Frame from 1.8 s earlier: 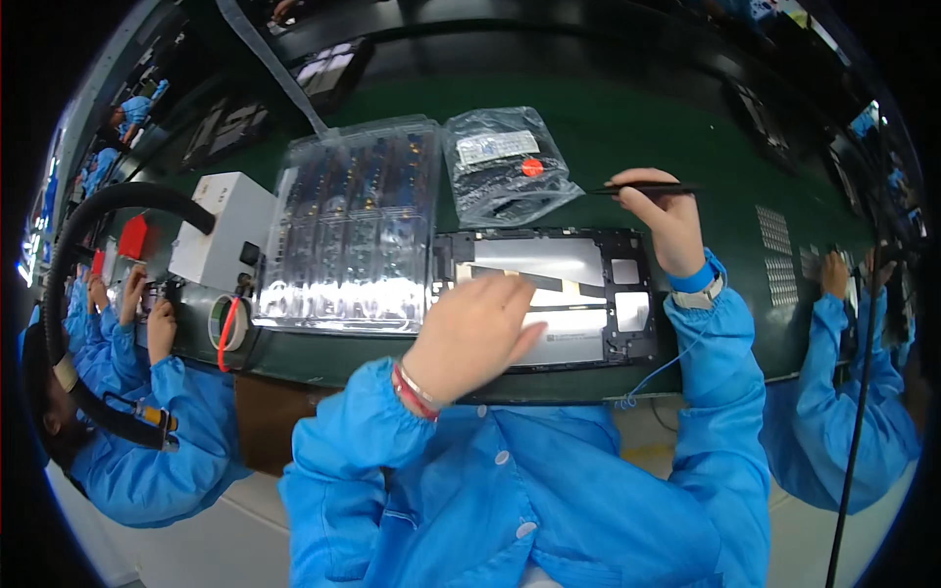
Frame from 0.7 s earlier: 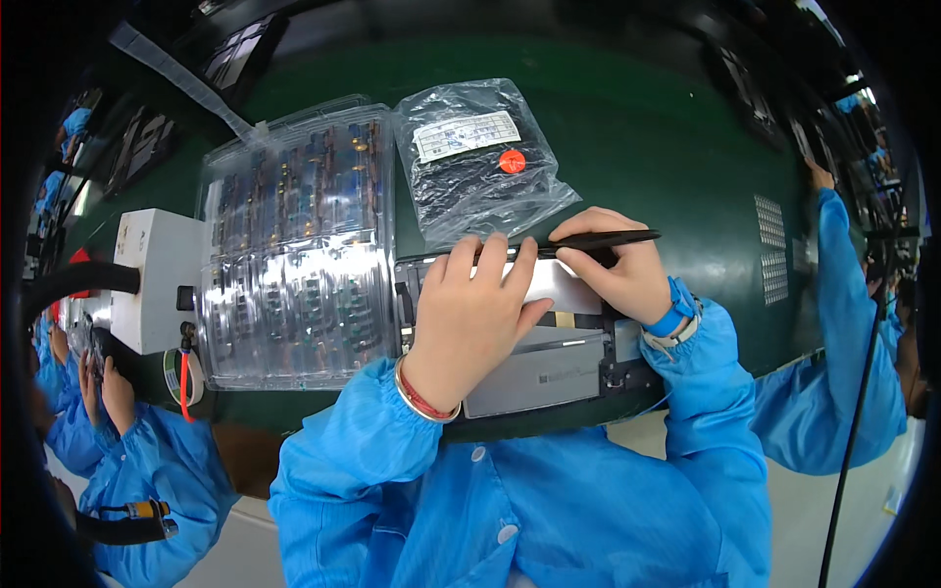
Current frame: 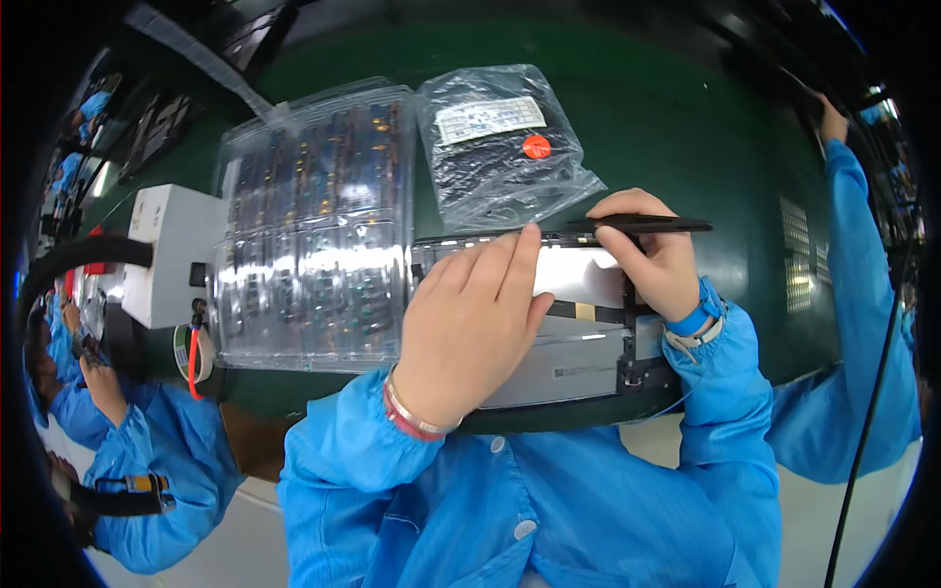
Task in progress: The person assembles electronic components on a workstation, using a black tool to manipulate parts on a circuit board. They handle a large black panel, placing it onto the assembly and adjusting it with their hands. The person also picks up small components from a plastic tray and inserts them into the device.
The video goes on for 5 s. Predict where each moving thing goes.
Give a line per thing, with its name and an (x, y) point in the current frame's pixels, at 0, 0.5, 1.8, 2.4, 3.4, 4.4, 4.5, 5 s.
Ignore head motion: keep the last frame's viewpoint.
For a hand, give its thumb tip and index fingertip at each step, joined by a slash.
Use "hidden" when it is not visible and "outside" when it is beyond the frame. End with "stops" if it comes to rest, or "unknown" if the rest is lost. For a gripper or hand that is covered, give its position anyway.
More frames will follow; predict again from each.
black tweezers: (644, 225) (656, 197) (710, 210) (695, 182) (718, 165) (712, 185) (704, 184) (705, 232)
clear plastic tray lid: (313, 231) (313, 231) (290, 275) (212, 344) (298, 474) (336, 379) (319, 404) (340, 416)
right hand: (599, 235)/(594, 215) (625, 199)/(623, 181) (679, 205)/(671, 215) (680, 179)/(670, 190) (697, 167)/(684, 165) (692, 185)/(684, 185) (684, 184)/(677, 184) (678, 214)/(669, 222)

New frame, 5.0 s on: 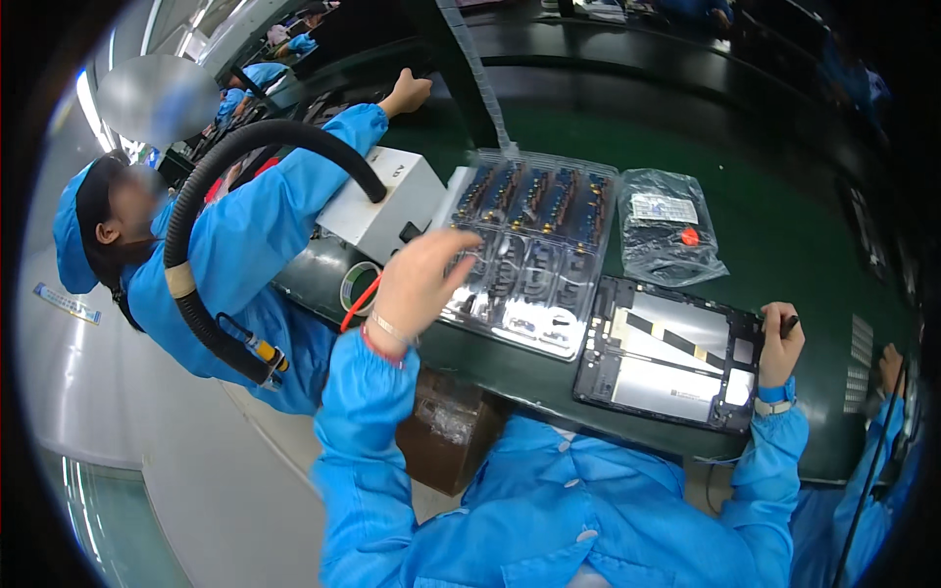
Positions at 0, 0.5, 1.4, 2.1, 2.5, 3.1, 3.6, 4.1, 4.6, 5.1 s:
black tweezers: (788, 323) (790, 337) (791, 328) (791, 328) (786, 327) (786, 326) (792, 314) (805, 308) (805, 312) (813, 315)
clear plastic tray lid: (522, 250) (522, 250) (522, 250) (526, 245) (537, 230) (427, 101) (345, 222) (362, 548) (383, 469) (435, 404)
left hand: (469, 263)/(474, 244) (463, 161)/(468, 149) (504, 333)/(545, 340) (505, 339)/(519, 323) (508, 299)/(528, 303) (357, 190)/(358, 159) (219, 370)/(202, 307) outside (368, 507)/(383, 488) (419, 407)/(431, 392)
right hand: (772, 306)/(765, 313) (774, 313)/(766, 319) (774, 307)/(765, 313) (772, 308)/(764, 313) (769, 307)/(761, 309) (772, 310)/(764, 315) (776, 300)/(769, 304) (790, 291)/(781, 289) (789, 295)/(779, 293) (796, 297)/(788, 296)

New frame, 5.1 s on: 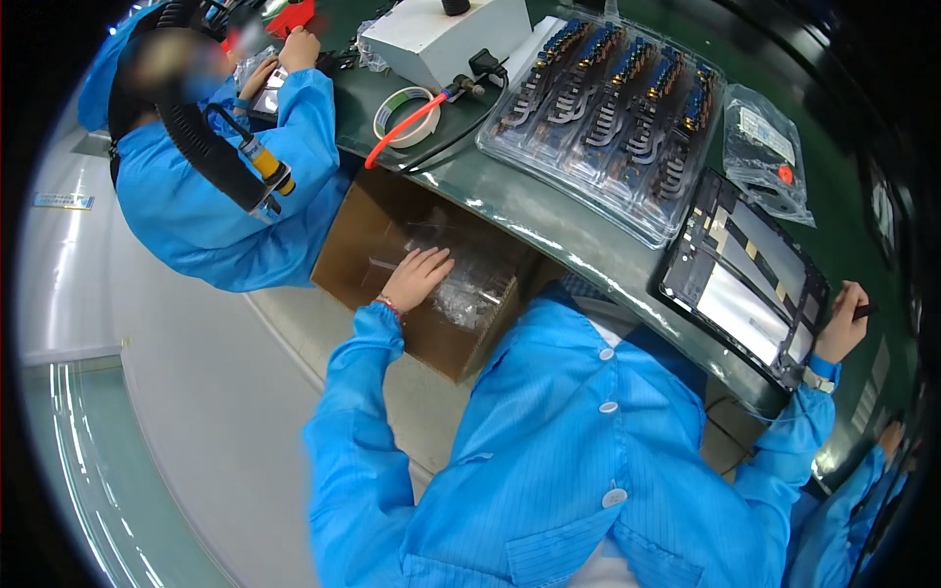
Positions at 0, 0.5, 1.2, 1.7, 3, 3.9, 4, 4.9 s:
black tweezers: (862, 312) (869, 312) (862, 315) (850, 316) (834, 355) (768, 354) (759, 356) (739, 389)
clear plastic tray lid: (453, 275) (463, 273) (461, 269) (540, 258) stops
black flex cable with small circuit board: hidden hidden (681, 156) (651, 151) (699, 314) (724, 269) (723, 265) (656, 306)
left hand: (434, 276)/(451, 260) (463, 273)/(471, 268) (471, 283)/(467, 278) (670, 119)/(681, 108) (772, 340)/(791, 351) (778, 286)/(798, 277) (779, 287)/(797, 280) (404, 274)/(402, 274)
right hand: (853, 286)/(845, 281) (861, 289)/(853, 285) (854, 292)/(845, 290) (845, 288)/(849, 267) (808, 341)/(795, 316) (775, 310)/(793, 292) (773, 316)/(789, 298) (710, 355)/(717, 326)

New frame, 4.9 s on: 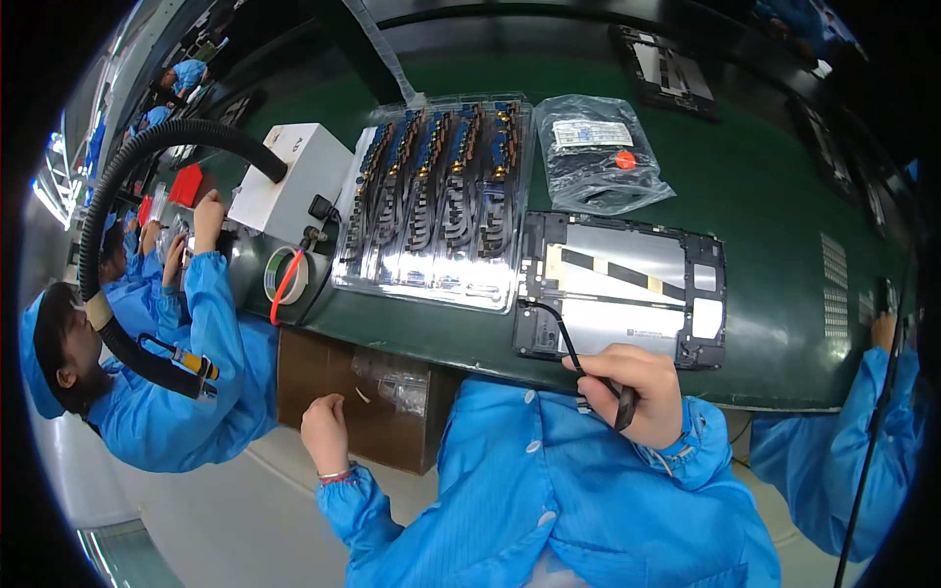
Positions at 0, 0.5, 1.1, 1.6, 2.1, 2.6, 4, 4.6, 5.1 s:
black tweezers: (625, 407) (635, 409) (680, 387) (637, 429) (666, 424) (694, 418) (644, 281) (739, 284) (758, 277)
black flex cable with small circuit board: (568, 341) (581, 348) (592, 364) (598, 355) (614, 396) (635, 381) (655, 280) (690, 281) (679, 283)
left hand: (337, 401)/(336, 400) (544, 322)/(539, 274) (601, 322)/(612, 294) (582, 329)/(586, 317) (431, 267)/(432, 263) (431, 273)/(439, 262) (625, 247)/(631, 199) (617, 253)/(647, 216) (605, 262)/(630, 244)
right hand: (583, 388)/(573, 362) (581, 399)/(578, 366) (608, 341)/(618, 312) (590, 352)/(603, 327) (598, 382)/(601, 365) (628, 389)/(634, 367) (648, 261)/(644, 237) (731, 280)/(729, 253) (726, 268)/(726, 254)

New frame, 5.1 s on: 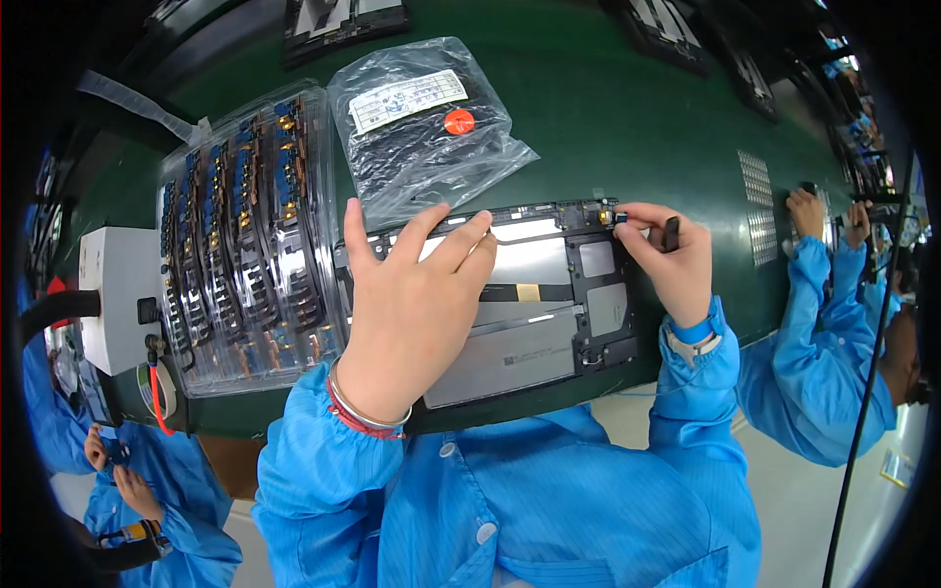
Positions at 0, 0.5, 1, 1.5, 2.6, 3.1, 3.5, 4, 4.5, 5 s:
black tweezers: (669, 235) (637, 229) (669, 228) (543, 270) (546, 267) (531, 267) (525, 267) hidden hidden hidden
black tablet screen panel: (493, 301) (493, 301) (493, 301) (493, 301) (493, 301) (483, 311) (495, 343) (739, 298) (582, 224) (622, 317)
black flex cable with small circuit board: (566, 228) (561, 226) (583, 220) (502, 232) (503, 232) (506, 237) (509, 260) hidden hidden hidden
left hand: (455, 275)/(483, 241) (485, 280)/(498, 261) (516, 269)/(510, 266) (510, 488)/(549, 464) (483, 435)/(513, 392) (482, 431)/(515, 393) (510, 439)/(531, 403) (659, 432)/(709, 353) (592, 416)/(702, 403) (582, 413)/(704, 417)
right hand: (624, 229)/(621, 211) (619, 230)/(628, 187) (655, 213)/(664, 164) (557, 238)/(513, 209) (553, 238)/(511, 202) (534, 242)/(505, 226) (549, 262)/(509, 246) (685, 159)/(671, 92) (794, 83)/(785, 67) (694, 331)/(694, 310)

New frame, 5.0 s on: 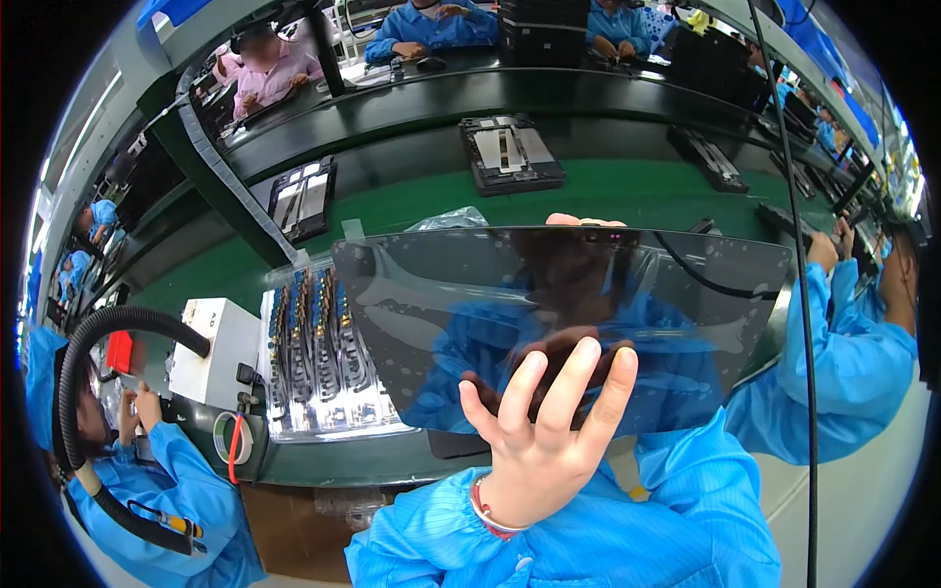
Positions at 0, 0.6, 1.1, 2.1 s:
black tablet screen panel: (562, 326) (571, 323) (561, 294) (568, 293)
left hand: (573, 414)/(622, 361) (562, 412)/(613, 354) (595, 368)/(619, 328) (612, 370)/(606, 325)
right hand: (611, 329)/(590, 307) (542, 367)/(515, 345) (572, 317)/(549, 285) (570, 223)/(528, 195)

